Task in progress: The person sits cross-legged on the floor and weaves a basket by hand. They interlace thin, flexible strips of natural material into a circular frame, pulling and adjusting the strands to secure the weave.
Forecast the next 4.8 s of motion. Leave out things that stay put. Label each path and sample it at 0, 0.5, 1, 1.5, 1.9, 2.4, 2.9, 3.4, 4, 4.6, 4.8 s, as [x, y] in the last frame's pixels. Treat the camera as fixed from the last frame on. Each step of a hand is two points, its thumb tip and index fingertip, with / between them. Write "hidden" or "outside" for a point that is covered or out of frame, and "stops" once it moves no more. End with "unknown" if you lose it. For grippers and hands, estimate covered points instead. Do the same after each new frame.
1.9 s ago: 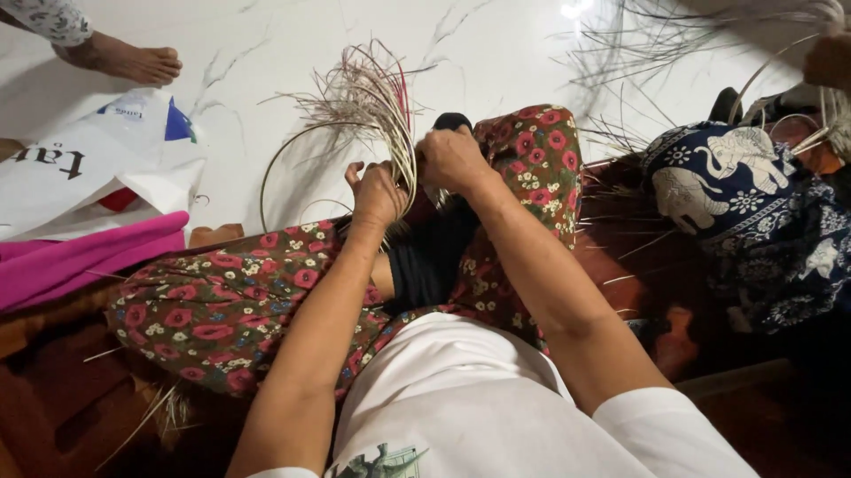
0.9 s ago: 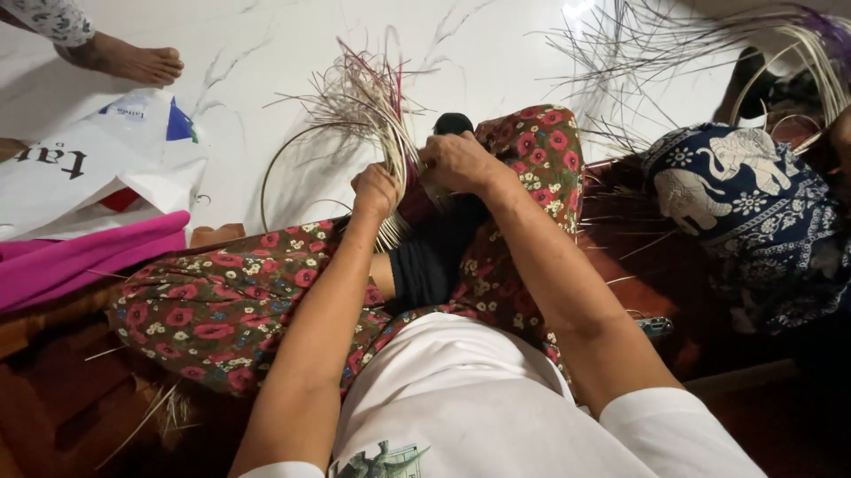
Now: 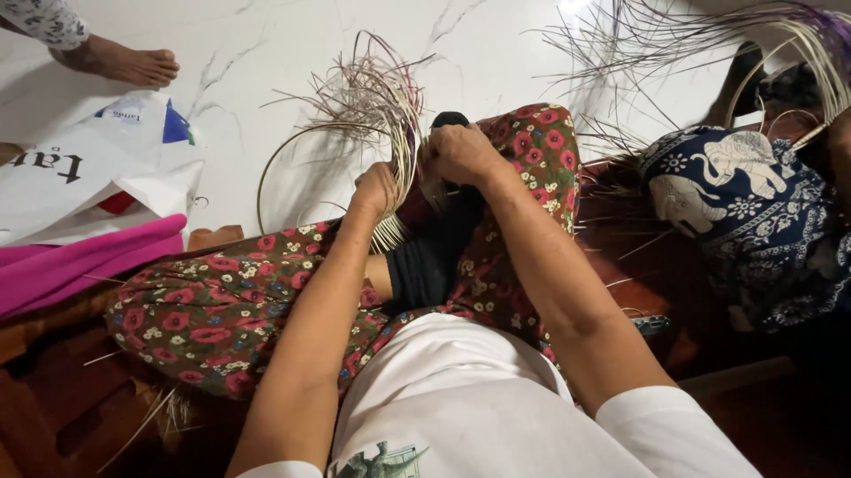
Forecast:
left hand: [390, 179]/[386, 189] [387, 188]/[387, 187] [405, 184]/[400, 183] [403, 187]/[407, 187] [391, 186]/[389, 191] [402, 189]/[406, 185] [390, 176]/[386, 183] [409, 180]/[405, 188] [411, 183]/[414, 186] [397, 184]/[396, 186] [404, 179]/[401, 186]
right hand: [429, 159]/[434, 160] [425, 164]/[426, 166] [432, 158]/[433, 157] [431, 152]/[430, 155] [426, 165]/[426, 164] [412, 163]/[420, 162] [415, 166]/[423, 163] [409, 159]/[415, 155] [419, 179]/[420, 175] [416, 162]/[415, 161] [419, 175]/[424, 174]

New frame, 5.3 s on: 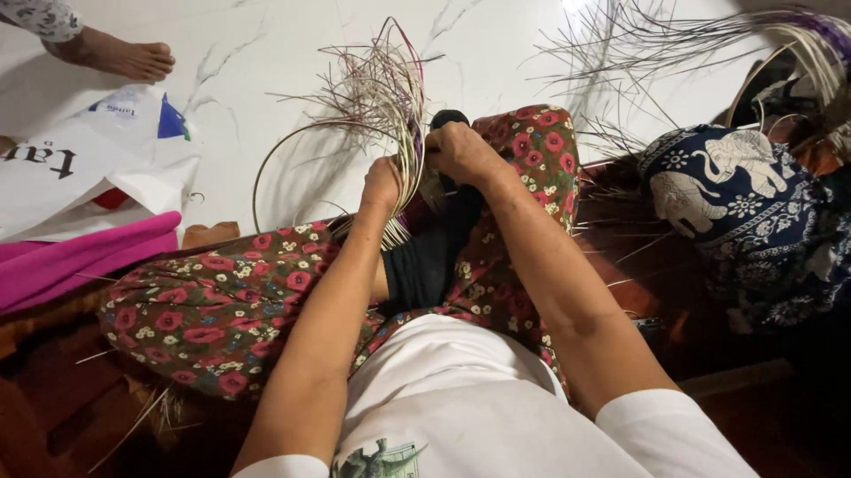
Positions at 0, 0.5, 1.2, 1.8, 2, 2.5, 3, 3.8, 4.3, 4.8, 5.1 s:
partly woven basket with loose strands: [406, 182] [404, 182] [407, 181] [403, 179] [399, 177] [384, 183] [381, 194] [370, 202] [361, 207] [369, 213] [392, 216]
left hand: [413, 167]/[407, 168] [407, 172]/[412, 172] [387, 162]/[396, 179] [410, 165]/[410, 169] [389, 152]/[394, 153] [362, 135]/[346, 111] [371, 133]/[347, 97] [361, 55]/[328, 10] [409, 22]/outside [414, 21]/outside [481, 80]/[472, 1]
right hand: [427, 157]/[427, 159] [424, 166]/[419, 163] [423, 154]/[416, 153] [413, 161]/[414, 157] [406, 159]/[407, 161] [382, 185]/[404, 130] [384, 194]/[374, 193] [437, 236]/[412, 220] [494, 242]/[445, 223] [554, 297]/[541, 282] [464, 234]/[465, 253]

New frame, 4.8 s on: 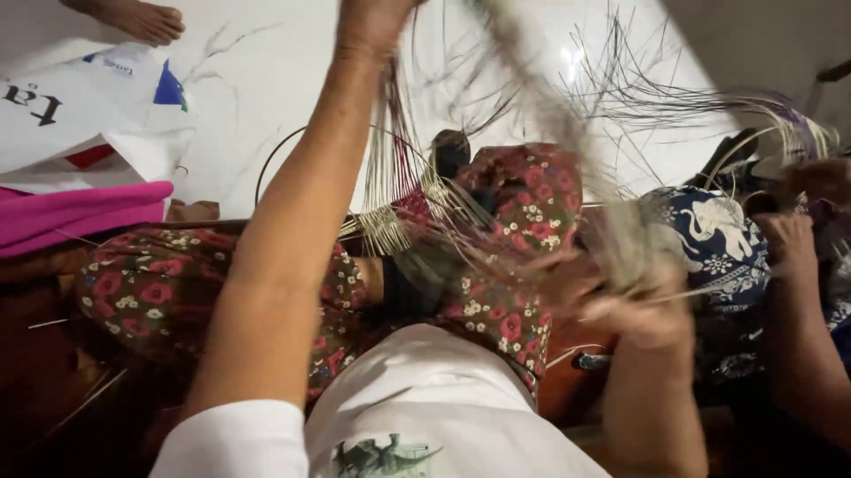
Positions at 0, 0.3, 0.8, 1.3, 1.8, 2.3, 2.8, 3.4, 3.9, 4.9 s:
left hand: [489, 35]/[478, 1] [526, 102]/[534, 29] outside outside [417, 179]/[410, 135] [472, 246]/[469, 200] [442, 181]/[456, 167] [435, 158]/[431, 163] [453, 150]/[429, 161] [577, 94]/[538, 132]
right hand: [575, 311]/[566, 296] [492, 241]/[488, 260] [618, 323]/[638, 335] [598, 337]/[628, 374] [431, 174]/[420, 169] [537, 81]/[543, 83] [444, 172]/[430, 160] [446, 162]/[444, 166] [441, 168]/[441, 173] [431, 161]/[433, 166]

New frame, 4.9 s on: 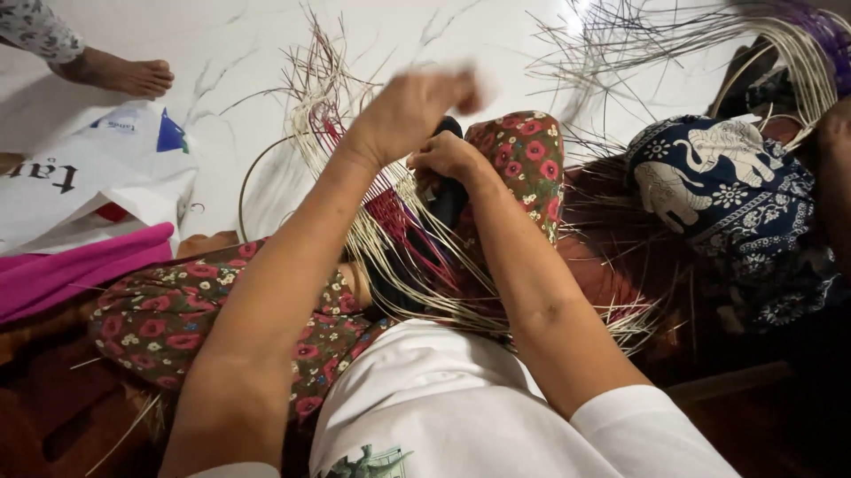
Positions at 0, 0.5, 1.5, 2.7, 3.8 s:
left hand: [473, 77]/[467, 119] [415, 147]/[386, 158] [433, 136]/[405, 166] [441, 133]/[432, 148] [400, 158]/[397, 181]
right hand: [413, 160]/[417, 164] [408, 171]/[407, 174] [410, 154]/[420, 162] [397, 152]/[411, 145] [419, 175]/[411, 178]

